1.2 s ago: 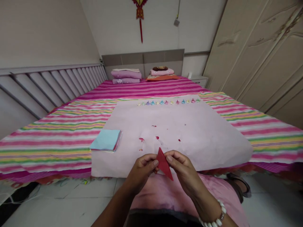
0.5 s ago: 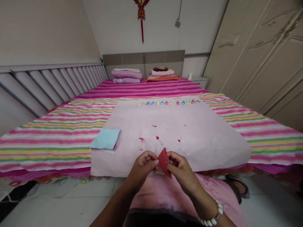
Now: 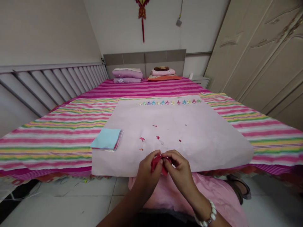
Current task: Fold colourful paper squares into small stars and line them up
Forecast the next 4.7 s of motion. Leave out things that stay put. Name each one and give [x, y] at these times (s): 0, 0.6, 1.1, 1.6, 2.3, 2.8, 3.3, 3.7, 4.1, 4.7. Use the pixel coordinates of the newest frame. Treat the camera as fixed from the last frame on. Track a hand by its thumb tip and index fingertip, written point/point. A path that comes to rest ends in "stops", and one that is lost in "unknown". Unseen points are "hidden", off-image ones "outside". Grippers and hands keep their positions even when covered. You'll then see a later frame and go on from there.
red origami paper: [160, 164] [163, 160] [163, 159] [161, 161] [159, 159] [163, 159] [162, 157] [162, 163] [164, 164] [162, 157]
left hand: [162, 161]/[162, 153] [159, 163]/[150, 144] [162, 164]/[147, 145] [160, 162]/[157, 147] [154, 155]/[150, 145] [158, 156]/[151, 151] [162, 160]/[162, 156] [158, 159]/[156, 157] [153, 165]/[167, 158] [159, 158]/[157, 154]

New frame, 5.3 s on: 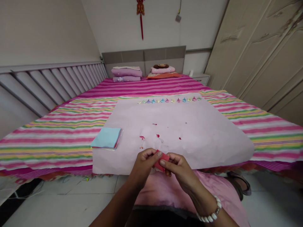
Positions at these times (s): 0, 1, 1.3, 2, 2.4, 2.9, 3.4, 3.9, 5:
left hand: [162, 151]/[162, 159] [161, 158]/[160, 155] [160, 159]/[160, 156] [161, 160]/[160, 155] [160, 163]/[162, 155] [160, 160]/[161, 159] [158, 160]/[160, 165] [160, 160]/[162, 162] [162, 160]/[164, 157]
right hand: [160, 161]/[163, 166] [161, 162]/[160, 149] [163, 159]/[162, 156] [163, 160]/[164, 157] [162, 161]/[163, 156] [162, 161]/[160, 156] [162, 161]/[161, 166] [167, 155]/[166, 161] [164, 160]/[161, 156]

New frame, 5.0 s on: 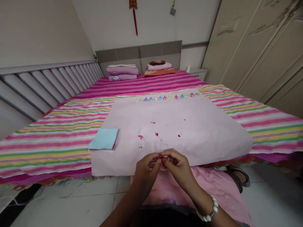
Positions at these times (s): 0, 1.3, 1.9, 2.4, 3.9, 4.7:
left hand: [162, 160]/[163, 156] [159, 153]/[158, 161] [160, 162]/[156, 159] [161, 163]/[158, 162] [162, 163]/[161, 157] [159, 163]/[160, 162]
right hand: [163, 160]/[160, 156] [156, 163]/[161, 170] [163, 160]/[164, 156] [161, 165]/[162, 161] [162, 161]/[165, 158] [162, 160]/[160, 165]

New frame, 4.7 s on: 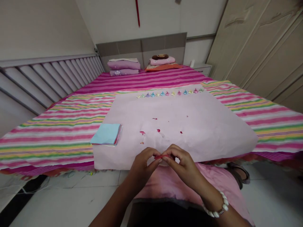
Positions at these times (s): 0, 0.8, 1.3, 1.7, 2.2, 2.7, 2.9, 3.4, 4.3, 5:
red origami paper: [160, 156] [163, 157] [164, 145] [165, 139] [157, 125] [156, 127] [156, 128] [157, 128] [154, 124] [133, 96]
left hand: [161, 159]/[162, 158] [162, 152]/[162, 162] [159, 143]/[161, 145] [162, 139]/[165, 138] [155, 125]/[157, 125] [155, 126]/[156, 127] [155, 126]/[156, 126] [153, 128]/[154, 128] [150, 126]/[152, 127] [133, 98]/[131, 97]
right hand: [164, 155]/[162, 160] [166, 150]/[166, 153] [167, 142]/[169, 145] [165, 134]/[167, 139] [159, 125]/[158, 124] [157, 125]/[157, 127] [158, 125]/[158, 128] [160, 125]/[160, 126] [161, 123]/[160, 123] unknown

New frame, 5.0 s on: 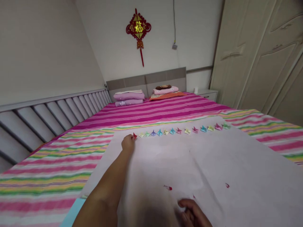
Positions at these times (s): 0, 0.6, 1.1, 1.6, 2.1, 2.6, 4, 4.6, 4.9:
light blue paper square: [74, 213] [74, 213] [74, 213] [74, 213] [74, 213] [74, 213] outside hidden hidden
left hand: [135, 138]/[133, 136] [137, 136]/[134, 134] [125, 145]/[124, 143] outside outside outside outside unknown

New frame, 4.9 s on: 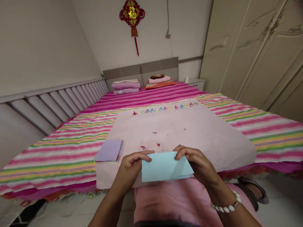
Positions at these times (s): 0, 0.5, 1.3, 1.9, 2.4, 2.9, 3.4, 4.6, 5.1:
light blue paper square: [167, 166] [169, 171] [164, 167] [161, 165] [155, 162] [156, 157] [160, 165] [172, 177] [166, 169]
left hand: [147, 160]/[151, 161] [147, 156]/[147, 145] [158, 168]/[157, 162] [151, 159]/[158, 160] [155, 163]/[158, 157] [154, 161]/[158, 159] [159, 167]/[154, 163] [167, 175]/[164, 182] [160, 169]/[159, 175]
right hand: [182, 155]/[178, 159] [174, 161]/[171, 148] [171, 160]/[172, 159] [171, 169]/[172, 173] [166, 174]/[162, 170] [167, 165]/[169, 171] [164, 169]/[164, 159] [169, 157]/[174, 164] [164, 167]/[169, 172]

